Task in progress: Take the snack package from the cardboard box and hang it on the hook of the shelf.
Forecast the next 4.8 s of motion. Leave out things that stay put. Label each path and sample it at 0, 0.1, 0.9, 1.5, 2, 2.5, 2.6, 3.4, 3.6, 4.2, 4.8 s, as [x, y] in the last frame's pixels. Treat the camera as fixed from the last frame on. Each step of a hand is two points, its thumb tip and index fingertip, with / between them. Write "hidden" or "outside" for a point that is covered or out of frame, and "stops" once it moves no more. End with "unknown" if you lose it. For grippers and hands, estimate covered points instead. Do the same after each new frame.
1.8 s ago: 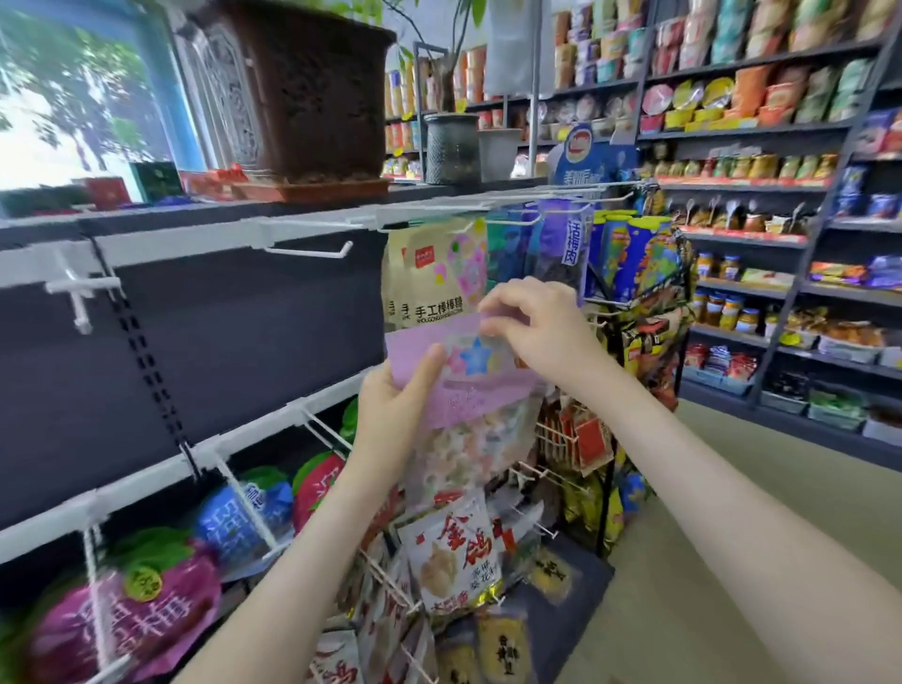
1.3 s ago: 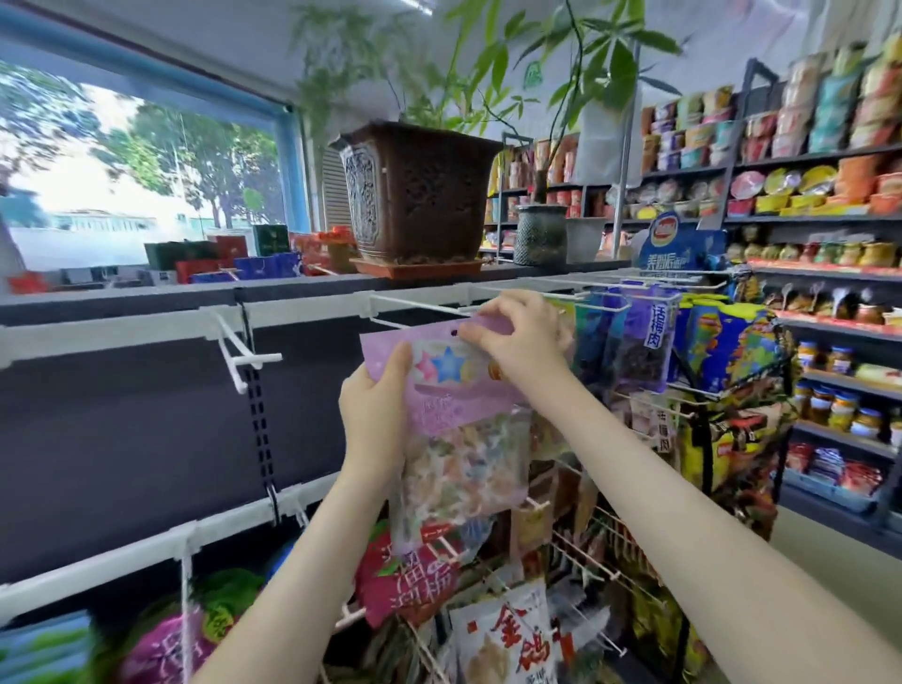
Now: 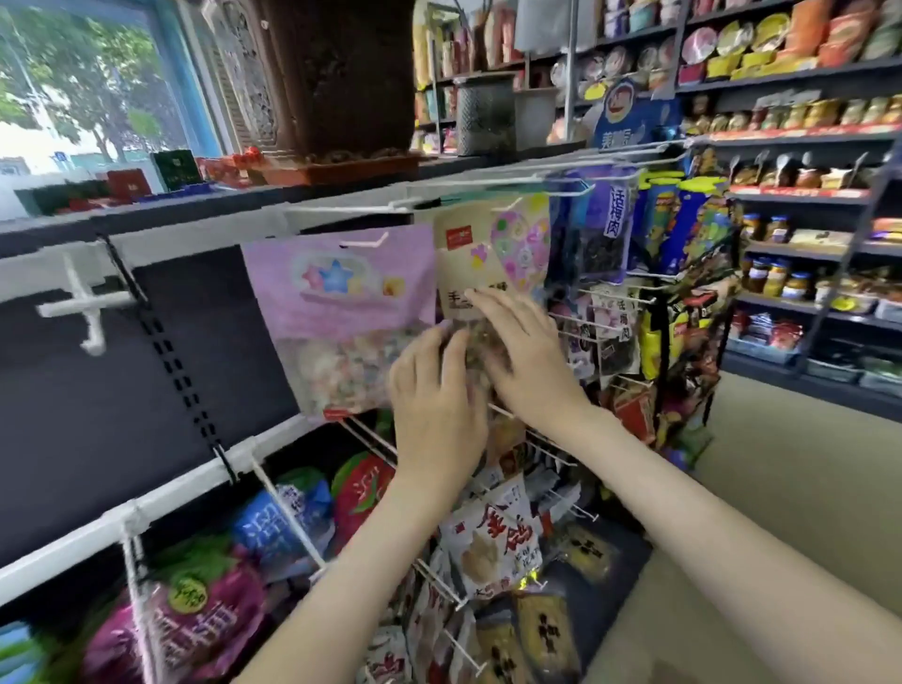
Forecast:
pink star candy bag: hidden hidden outside outside outside [713, 558] [665, 530] [391, 418] [404, 393] [398, 372] [349, 330]
left hand: [466, 371]/[458, 332] [537, 414]/[540, 378] outside outside outside [671, 455]/[654, 500] [621, 424]/[613, 460] [295, 304]/[318, 319] [321, 275]/[340, 313] [323, 273]/[336, 308] [422, 352]/[402, 308]
right hand: [480, 341]/[469, 290] [545, 387]/[529, 341] outside outside outside [764, 488]/[765, 473] [707, 444]/[711, 433] [418, 296]/[413, 288] [437, 273]/[437, 273] [420, 269]/[418, 268] [423, 318]/[444, 291]

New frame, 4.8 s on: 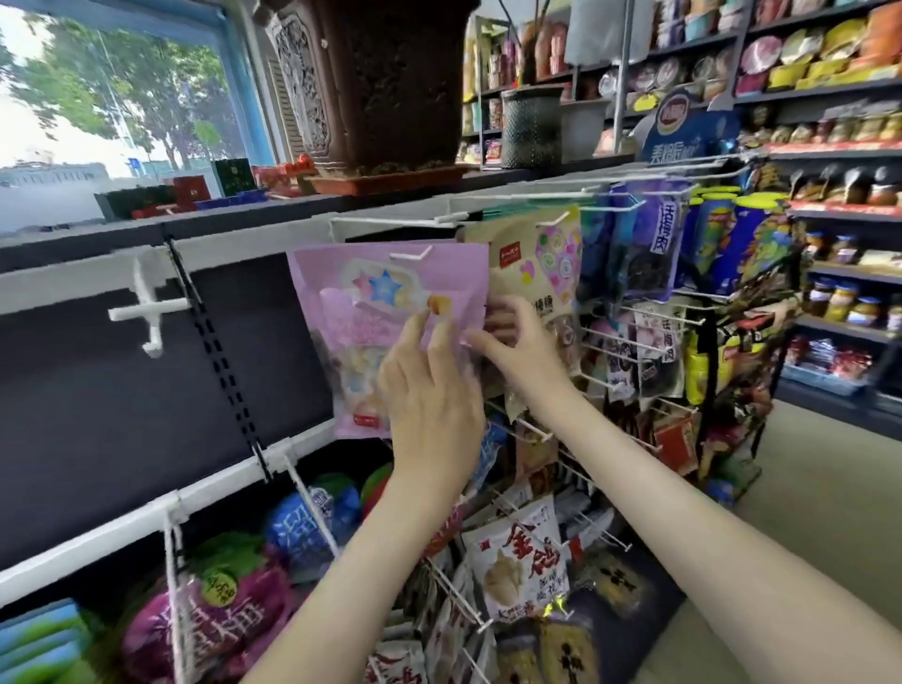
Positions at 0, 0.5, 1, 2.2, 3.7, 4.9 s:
pink star candy bag: outside outside outside outside [441, 438] [428, 372]
left hand: [458, 364]/[441, 320] [787, 643]/[782, 603] outside outside [388, 305]/[396, 343] [349, 270]/[318, 255]
right hand: [461, 329]/[482, 302] [783, 605]/[799, 586] outside outside [477, 304]/[474, 296] [445, 260]/[456, 261]

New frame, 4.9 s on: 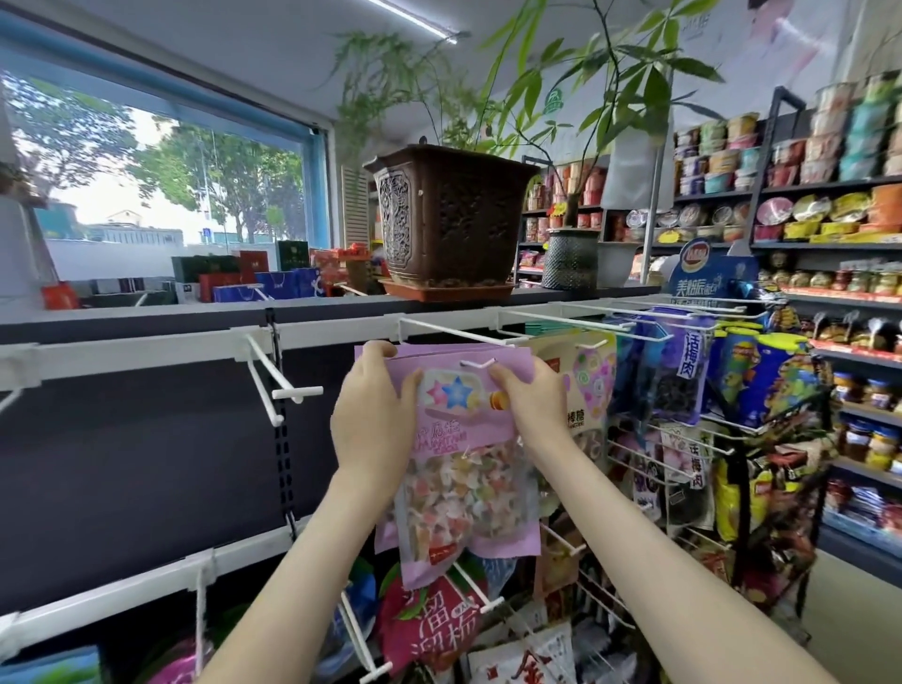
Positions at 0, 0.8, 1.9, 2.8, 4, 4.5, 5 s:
pink star candy bag: [462, 463] [439, 368] stops
pink star candy bag: hidden hidden outside outside [461, 517] [507, 494] [488, 492]
left hand: [414, 366]/[391, 351] outside/[730, 664] outside outside [391, 406]/[396, 437] [457, 371]/[442, 426] [430, 383]/[405, 431]
right hand: [491, 364]/[498, 365] [734, 675]/[732, 660] outside outside [509, 381]/[495, 392] [546, 376]/[535, 386] [522, 380]/[509, 398]

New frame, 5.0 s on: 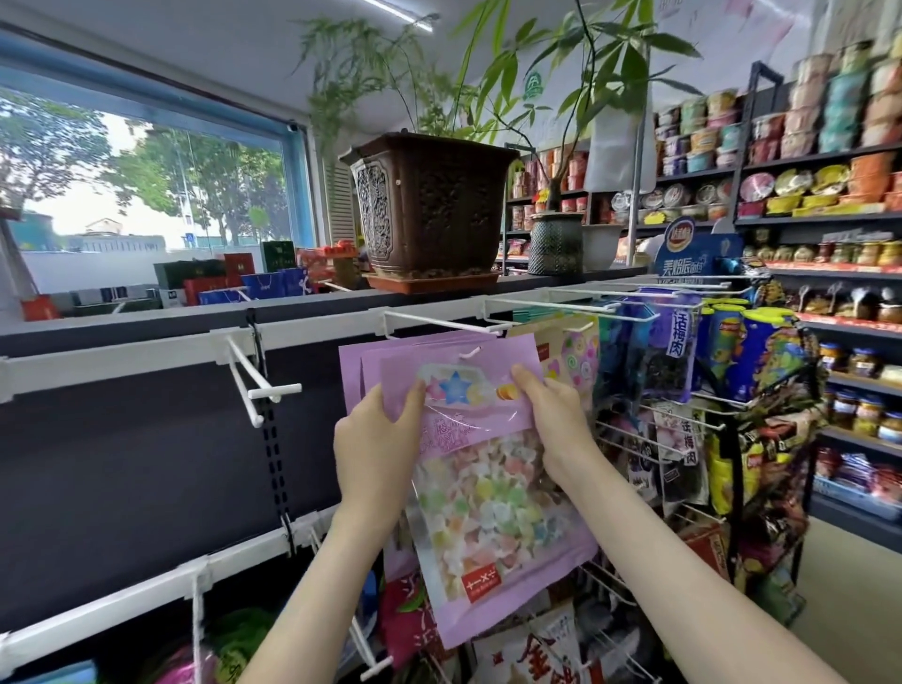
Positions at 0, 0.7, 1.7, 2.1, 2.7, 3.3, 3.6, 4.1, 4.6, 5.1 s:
pink star candy bag: [482, 482] [456, 450] stops
pink star candy bag: hidden hidden outside outside outside [699, 676] [614, 594] [517, 510] [494, 469] [487, 476]
left hand: [417, 376]/[393, 426] [683, 572]/[669, 518] outside outside outside [660, 580]/[659, 611] [557, 491]/[546, 544] [448, 402]/[437, 451] [422, 379]/[406, 438] [417, 387]/[406, 449]
right hand: [511, 367]/[499, 387] [647, 564]/[646, 548] outside outside outside [757, 617]/[747, 595] [663, 500]/[648, 488] [540, 391]/[538, 394] [515, 368]/[508, 370] [506, 376]/[504, 375]

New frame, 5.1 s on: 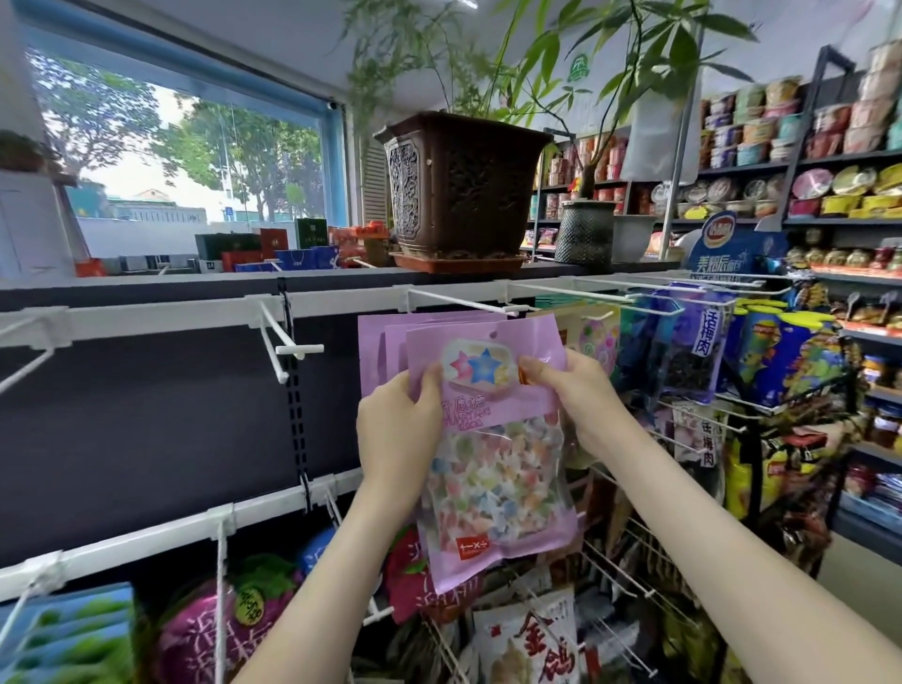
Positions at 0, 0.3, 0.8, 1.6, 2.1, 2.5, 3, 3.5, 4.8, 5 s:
pink star candy bag: [493, 451] [498, 458] [496, 461] [475, 436] stops
left hand: [432, 361]/[418, 417] [453, 362]/[431, 415] [435, 353]/[427, 408] [542, 485]/[534, 436] outside outside outside outside outside [545, 677]/[521, 655]
right hand: [521, 357]/[518, 357] [528, 366]/[524, 358] [511, 356]/[529, 378] [548, 433]/[581, 388] outside outside outside outside outside [694, 679]/[731, 637]

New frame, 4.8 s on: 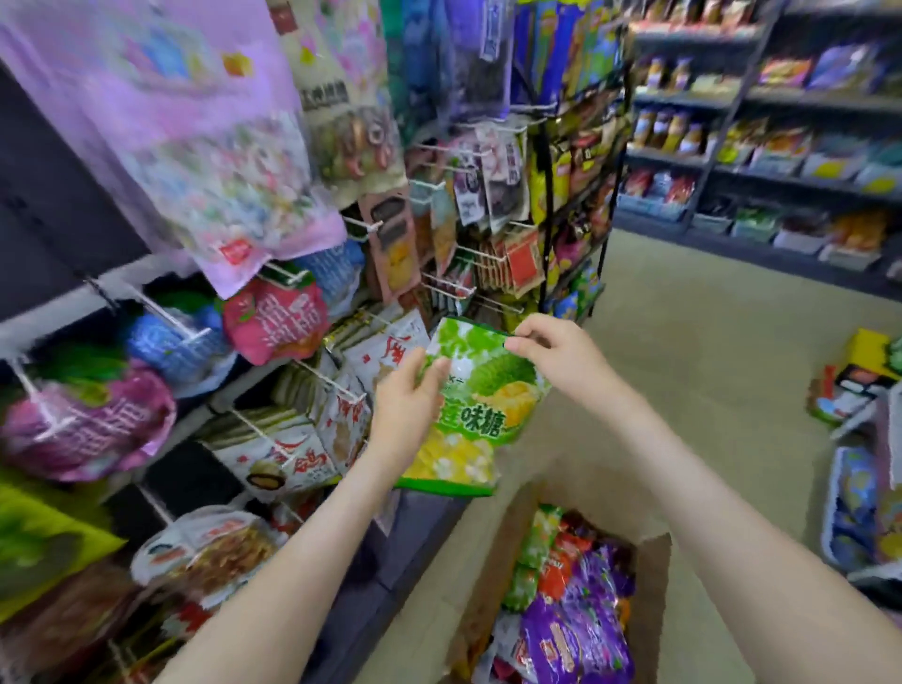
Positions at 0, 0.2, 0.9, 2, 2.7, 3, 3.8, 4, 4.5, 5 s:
green durian candy bag: [468, 409] [382, 353] [158, 271] [141, 246] [63, 258] [63, 258] hidden hidden hidden hidden
green durian candy bag: [521, 587] [521, 587] [521, 587] [521, 587] [521, 587] [521, 587] [521, 587] [521, 587] [532, 596] [550, 511]
left hand: [451, 349]/[439, 353] [304, 292]/[302, 301] outside outside [162, 268]/[113, 222] [440, 406]/[441, 376] [525, 609]/[517, 593] [499, 596]/[488, 572] [515, 587]/[532, 548] [543, 470]/[538, 482]
right hand: [504, 342]/[517, 348] [421, 263]/[456, 238] outside/[59, 162] outside/[1, 149] [157, 253]/[145, 221] [445, 388]/[429, 366] [525, 609]/[533, 612] [517, 588]/[519, 602] [541, 572]/[538, 576] [576, 471]/[574, 470]

